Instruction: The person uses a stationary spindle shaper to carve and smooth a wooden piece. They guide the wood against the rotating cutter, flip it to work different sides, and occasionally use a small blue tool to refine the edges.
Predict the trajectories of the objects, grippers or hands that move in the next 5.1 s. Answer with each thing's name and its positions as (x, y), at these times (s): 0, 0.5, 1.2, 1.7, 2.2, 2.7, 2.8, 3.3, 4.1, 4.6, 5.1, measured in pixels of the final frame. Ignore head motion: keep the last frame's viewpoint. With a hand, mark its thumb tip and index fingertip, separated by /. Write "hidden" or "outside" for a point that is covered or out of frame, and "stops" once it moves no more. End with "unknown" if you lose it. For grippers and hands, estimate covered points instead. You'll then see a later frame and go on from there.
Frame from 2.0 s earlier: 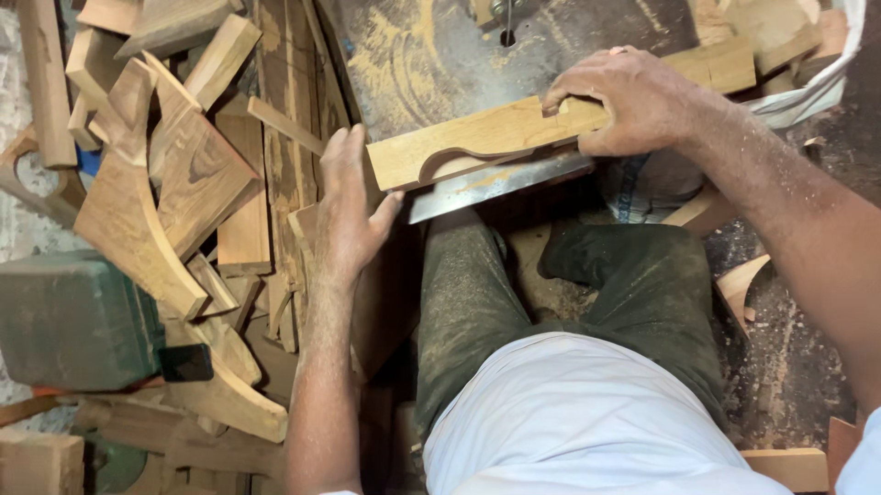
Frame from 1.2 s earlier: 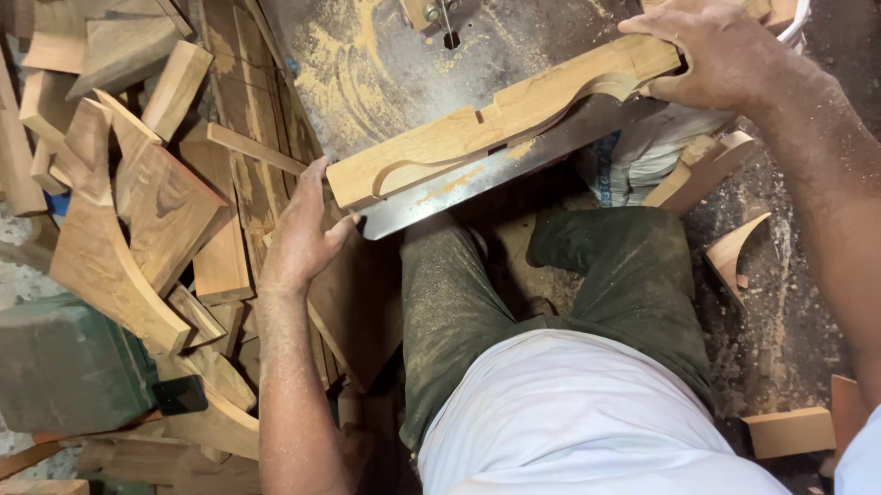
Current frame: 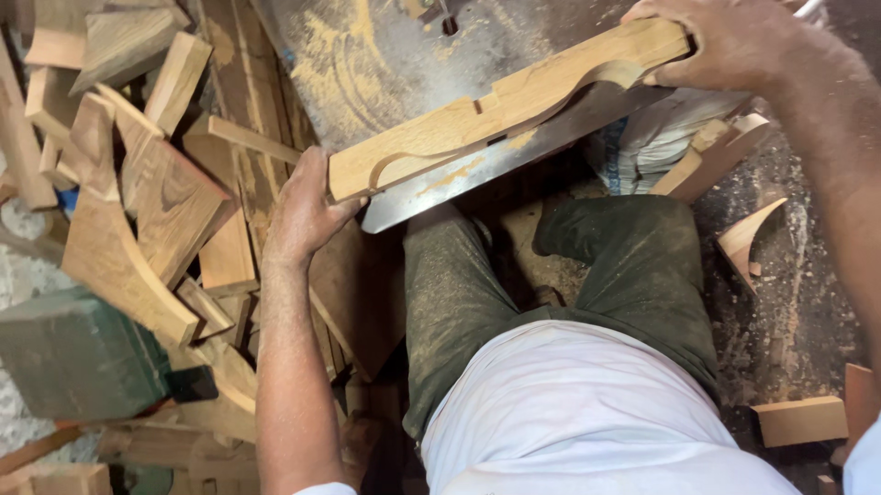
curved wooden template: (509, 104) (511, 105) (510, 105) (510, 102) (510, 100) (509, 88) (508, 86) (509, 88) (513, 103) (500, 110) (514, 108)
left hand: (364, 201)/(336, 162) (365, 199)/(336, 157) (365, 197)/(337, 154) (366, 198)/(338, 143) (367, 192)/(342, 136) (358, 191)/(328, 141) (354, 193)/(324, 148) (375, 128)/(372, 141) (402, 132)/(397, 133) (398, 137)/(390, 142) (407, 132)/(399, 133)
right hand: (650, 83)/(640, 26) (656, 89)/(641, 30) (651, 90)/(638, 22) (648, 93)/(637, 19) (648, 86)/(667, 36) (660, 64)/(659, 38) (664, 59)/(661, 25) (661, 62)/(654, 15) (662, 80)/(666, 27) (644, 121)/(637, 69) (616, 163)/(615, 124)

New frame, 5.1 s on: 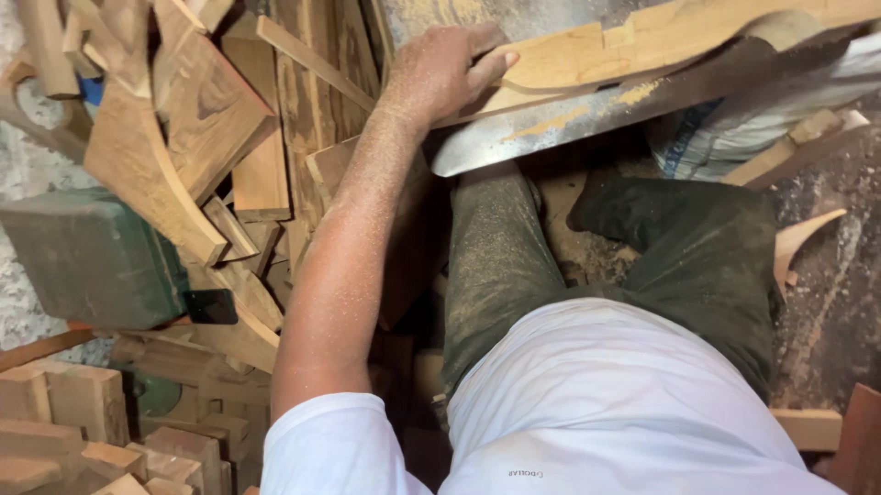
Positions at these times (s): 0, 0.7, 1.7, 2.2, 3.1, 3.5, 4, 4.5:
curved wooden template: (644, 41) (625, 38) (591, 30) (599, 30) (593, 27) (598, 29) (615, 20) (613, 26)
blue-capped pen: hidden (807, 130) (500, 139) (593, 133) (478, 161) (502, 156) (585, 132) (734, 163)
left hand: (513, 52)/(497, 54) (502, 52)/(485, 58) (493, 47)/(474, 51) (497, 47)/(479, 47) (496, 48)/(478, 50) (499, 50)/(481, 50) (505, 43)/(486, 47) (506, 89)/(481, 51)
right hand: (748, 124)/(759, 78) (652, 141)/(643, 123) (474, 135)/(464, 119) (562, 121)/(559, 111) (461, 126)/(452, 120) (468, 131)/(463, 119) (557, 115)/(552, 106) (679, 147)/(675, 134)

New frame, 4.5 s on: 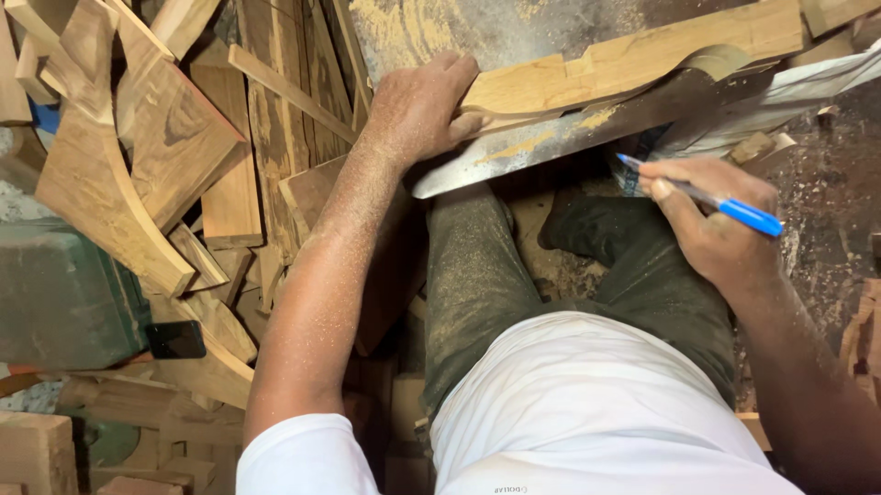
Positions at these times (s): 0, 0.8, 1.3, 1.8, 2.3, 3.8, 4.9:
curved wooden template: (600, 71) (258, 148) (238, 169) (148, 156) (147, 164) stops
notched wooden plank: (548, 115) (548, 115) (548, 115) (548, 115) (548, 85) (445, 219) (501, 66)
blue-capped pen: (702, 197) (810, 245) hidden hidden hidden hidden hidden
left hand: (490, 117)/(467, 81) (294, 267)/(277, 263) (296, 270)/(277, 271) (208, 229)/(182, 238) (225, 213)/(182, 207) (405, 274)/(401, 240) outside
right hand: (654, 180)/(650, 169) (695, 256)/(688, 222) (610, 256)/(601, 213) (538, 258)/(515, 207) (595, 119)/(592, 46) (546, 180)/(532, 124) (544, 168)/(568, 106)

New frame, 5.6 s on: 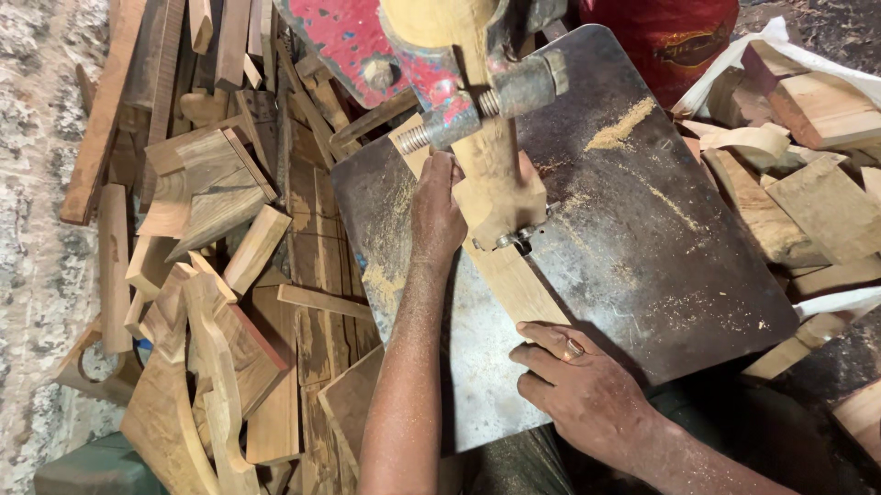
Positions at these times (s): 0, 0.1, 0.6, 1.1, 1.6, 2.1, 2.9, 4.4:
left hand: (452, 176)/(455, 170) (462, 173)/(460, 162) (443, 147)/(467, 136) (459, 158)/(459, 147) (453, 159)/(451, 139) (451, 160)/(452, 153) (448, 160)/(448, 157) (446, 165)/(444, 158)
right hand: (543, 391)/(529, 387) (542, 389)/(530, 387) (535, 379)/(524, 378) (531, 361)/(538, 338) (526, 360)/(557, 278) (530, 355)/(554, 278) (529, 350)/(550, 275) (526, 347)/(547, 279)

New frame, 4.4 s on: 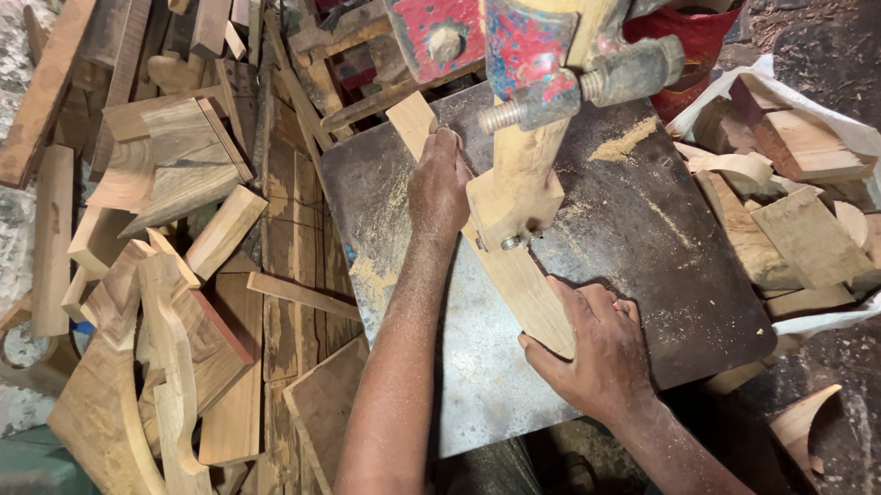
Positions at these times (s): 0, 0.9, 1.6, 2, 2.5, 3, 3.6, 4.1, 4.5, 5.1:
notched wooden plank: (496, 252) (496, 251) (496, 250) (495, 251) (493, 250) (495, 250) (495, 250) (494, 250) (495, 251) (479, 229)
left hand: (456, 154)/(454, 147) (453, 149)/(453, 146) (453, 149)/(453, 146) (452, 148)/(452, 146) (448, 148)/(450, 146) (449, 146)/(449, 142) (448, 146)/(450, 143) (446, 146)/(447, 139) (447, 143)/(447, 136) (445, 141)/(444, 132)

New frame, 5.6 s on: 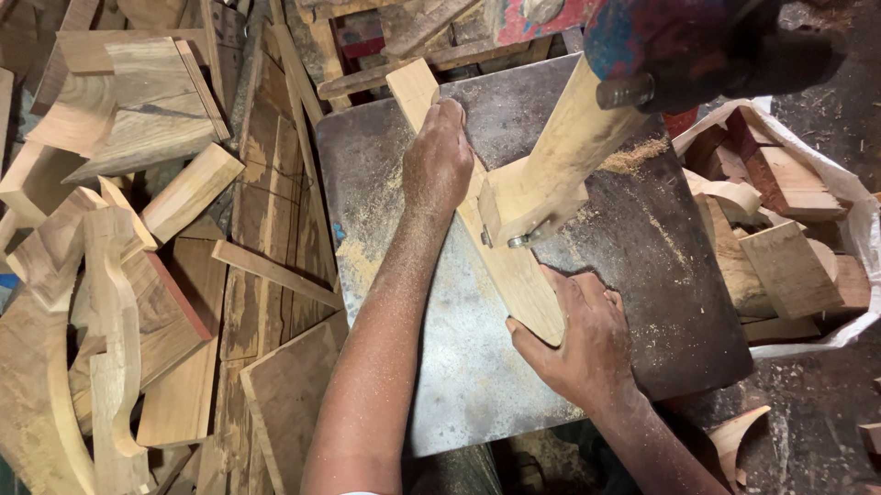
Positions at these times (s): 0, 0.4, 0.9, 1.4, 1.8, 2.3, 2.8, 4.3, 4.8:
left hand: (456, 124)/(456, 116) (456, 122)/(456, 113) (453, 123)/(453, 115) (451, 123)/(451, 115) (445, 125)/(448, 120) (446, 127)/(444, 120) (441, 123)/(445, 123) (425, 125)/(433, 131) (421, 125)/(424, 128)
right hand: (516, 329)/(545, 268) (517, 328)/(545, 266) (516, 327)/(544, 262) (518, 326)/(545, 262) (517, 322)/(543, 258) (517, 321)/(541, 258) (520, 318)/(542, 256) (525, 316)/(539, 254) (528, 313)/(543, 253)

